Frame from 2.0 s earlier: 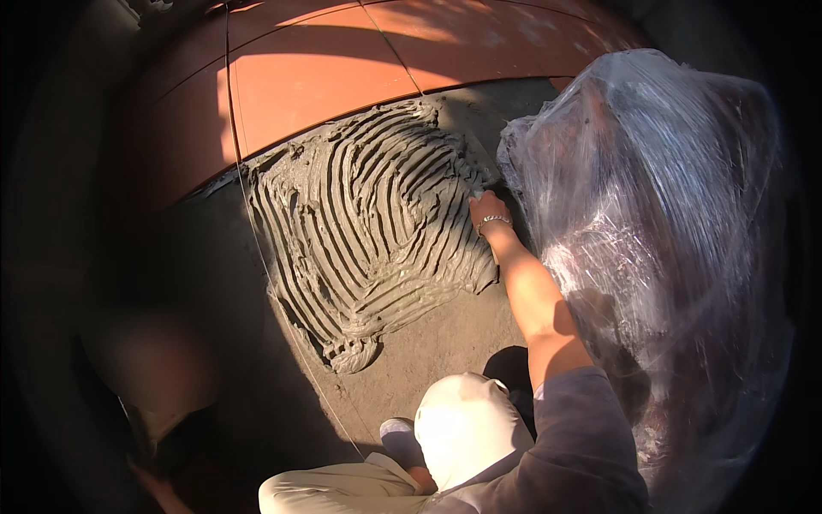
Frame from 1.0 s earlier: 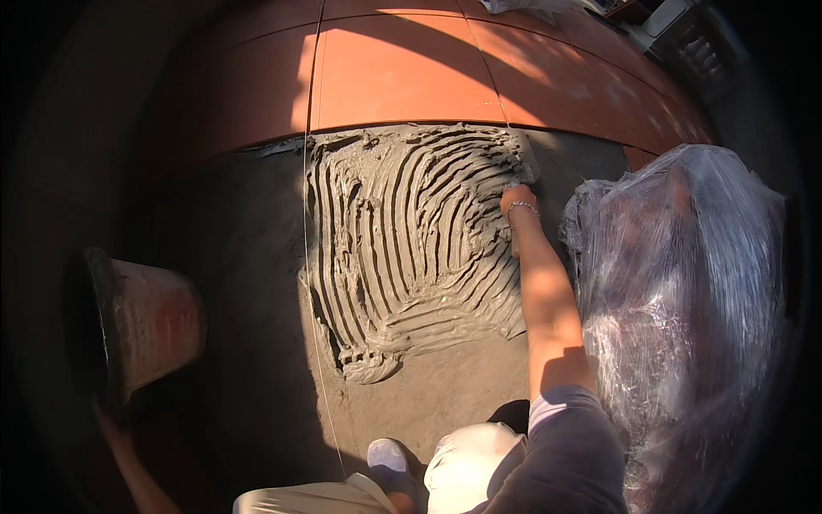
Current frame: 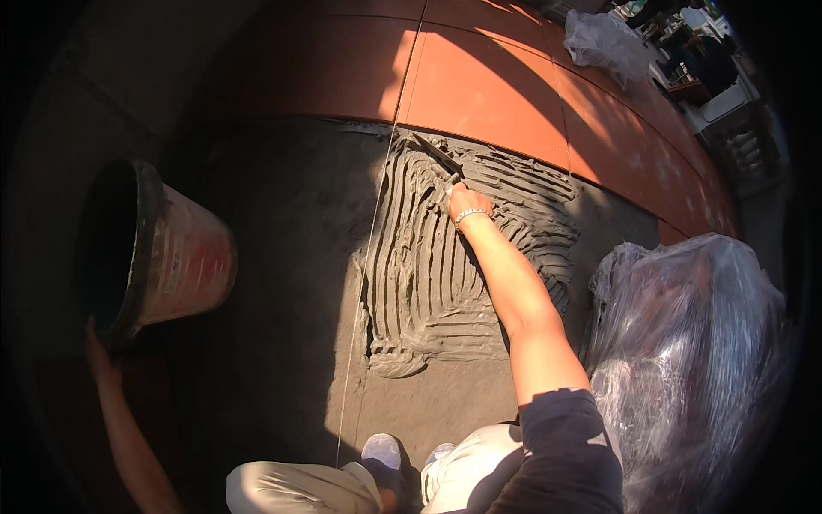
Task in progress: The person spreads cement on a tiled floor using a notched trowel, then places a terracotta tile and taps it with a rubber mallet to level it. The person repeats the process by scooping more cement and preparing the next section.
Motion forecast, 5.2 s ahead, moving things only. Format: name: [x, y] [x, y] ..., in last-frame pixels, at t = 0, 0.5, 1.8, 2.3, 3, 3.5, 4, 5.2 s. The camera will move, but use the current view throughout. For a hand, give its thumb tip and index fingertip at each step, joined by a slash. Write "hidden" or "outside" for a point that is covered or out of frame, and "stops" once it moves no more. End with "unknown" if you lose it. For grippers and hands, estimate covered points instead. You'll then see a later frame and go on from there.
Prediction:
notched trowel: [439, 159] [429, 213] [549, 369] [548, 357] [536, 330] [558, 338] [499, 431] [508, 447]
left hand: [87, 324]/[93, 318] [87, 321]/[92, 316] [99, 355]/[98, 347] [145, 368]/[140, 357] [184, 372]/[184, 361] [211, 367]/[216, 360] [222, 346]/[225, 339] outside
right hand: [453, 197]/[464, 195] [457, 253]/[465, 250] [521, 397]/[528, 401] [518, 385]/[526, 389] [519, 358]/[530, 361] [523, 371]/[533, 373] [477, 471]/[485, 464] [585, 509]/[587, 511]

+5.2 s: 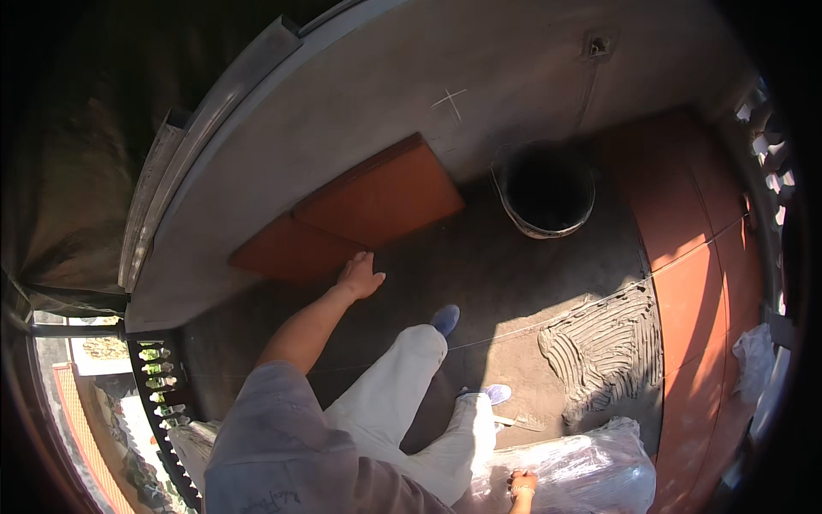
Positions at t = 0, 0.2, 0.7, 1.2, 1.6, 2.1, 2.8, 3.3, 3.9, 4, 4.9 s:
square terracotta tile: [379, 199] [379, 199] [365, 205] [396, 233] [400, 223] [588, 306] [631, 336] [598, 342] [608, 344] stops
left hand: [382, 279]/[370, 257] [370, 202]/[353, 178] [369, 221]/[358, 192] [374, 243]/[370, 240] [361, 227]/[362, 221] [552, 315]/[553, 311] [596, 366]/[586, 357] [586, 287]/[574, 290] [592, 298]/[583, 303] stops
right hand: [516, 467]/[515, 469] [522, 456]/[520, 458] [460, 405]/[457, 410] [457, 406]/[454, 409] [428, 368]/[428, 370] [449, 345]/[414, 346] [607, 427]/[595, 416] [604, 403]/[590, 408] [618, 401]/[604, 408] [619, 400]/[606, 406] [617, 396]/[604, 401]

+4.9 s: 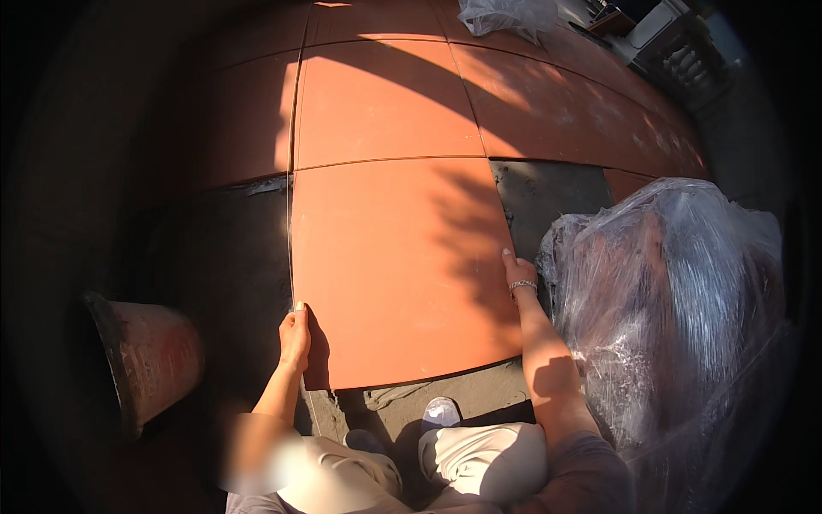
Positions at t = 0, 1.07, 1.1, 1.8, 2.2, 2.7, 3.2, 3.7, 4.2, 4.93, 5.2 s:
rubber mallet with wooden handle: hidden hidden hidden [470, 440] [490, 379] [522, 211] [494, 221] [471, 260] [474, 241] [477, 242] [480, 225]
left hand: [300, 304]/[310, 320] [338, 271]/[328, 253] [345, 269]/[336, 245] [382, 282]/[382, 224] [405, 300]/[398, 235] [399, 288]/[387, 223] [399, 289]/[388, 224] unknown
right hand: [506, 250]/[509, 271] [489, 345]/[497, 340] [485, 366]/[492, 362] [469, 471]/[464, 477] [493, 456]/[493, 461] [508, 279]/[503, 278] [485, 262]/[484, 273] [477, 293]/[483, 303] [480, 277]/[483, 295] [482, 283]/[485, 301] [489, 270]/[486, 289]

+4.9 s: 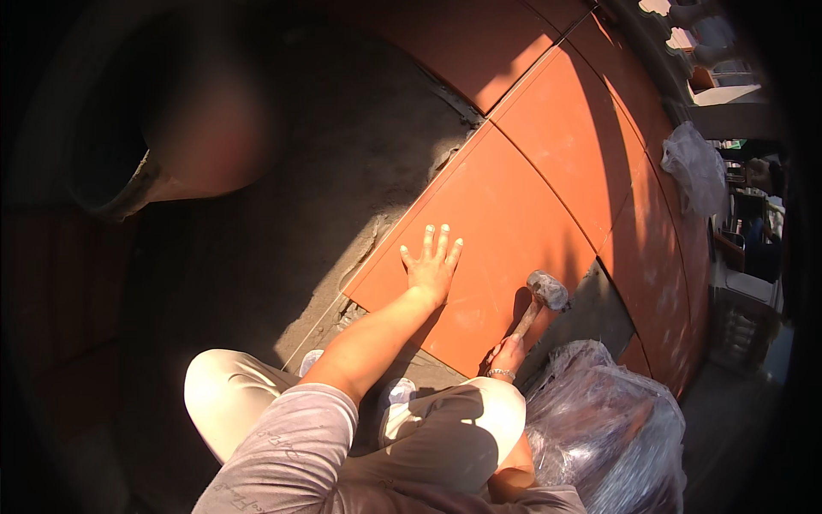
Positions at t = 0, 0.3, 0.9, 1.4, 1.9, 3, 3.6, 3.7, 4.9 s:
rubber mallet with wooden handle: [539, 301] [557, 295] [534, 294] [519, 333] [508, 336] [577, 305] [534, 321] [531, 341] [477, 348]
right hand: [516, 330]/[502, 342] [533, 329]/[515, 337] [519, 332]/[505, 344] [516, 373]/[506, 382] [509, 376]/[502, 388] [539, 336]/[522, 333] [504, 351]/[496, 356] [501, 360]/[492, 360] [460, 380]/[459, 386]

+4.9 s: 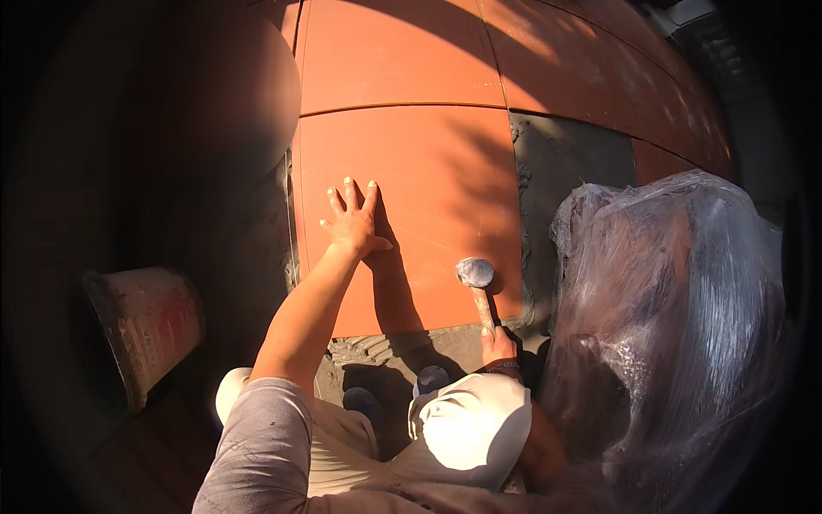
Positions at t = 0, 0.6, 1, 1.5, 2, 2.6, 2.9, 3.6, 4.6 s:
rubber mallet with wooden handle: [478, 287] [443, 222] [381, 200] [388, 156] [412, 142] [418, 163] [423, 160] [475, 191] [465, 194]
left hand: [385, 249]/[371, 182] [406, 304]/[391, 280] [409, 302]/[394, 280] [387, 258]/[368, 227] [385, 255]/[367, 223] [382, 249]/[369, 222] unknown
right hand: [482, 328]/[492, 332] [444, 263]/[454, 265] [412, 240]/[427, 245] [413, 203]/[426, 217] [436, 186]/[445, 205] [443, 202]/[454, 220] [450, 206]/[457, 225] [479, 239]/[483, 258] [476, 238]/[481, 254]

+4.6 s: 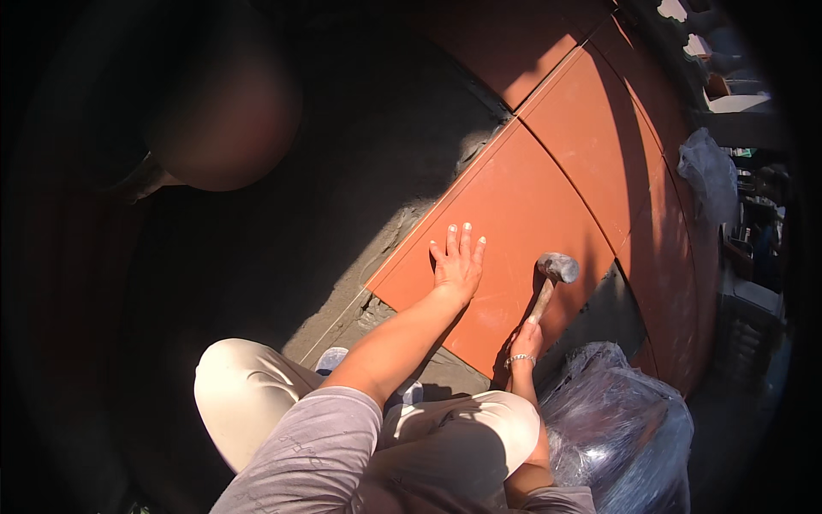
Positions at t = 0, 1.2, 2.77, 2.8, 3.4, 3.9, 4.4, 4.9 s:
rubber mallet with wooden handle: [550, 281] [572, 324] [498, 355] [496, 353] [515, 347] [549, 263] [549, 262] [549, 290]
left hand: [467, 278]/[477, 238] [480, 277]/[518, 230] [474, 273]/[514, 229] [474, 273]/[514, 229] [485, 279]/[520, 232] [473, 292]/[484, 234] [474, 280]/[485, 232] [470, 292]/[482, 235]
right hand: [531, 316]/[520, 328] [540, 344]/[533, 343] [474, 382]/[472, 389] [472, 382]/[469, 390] [489, 380]/[485, 385] [524, 308]/[516, 316] [526, 307]/[518, 317] [528, 327]/[529, 339]

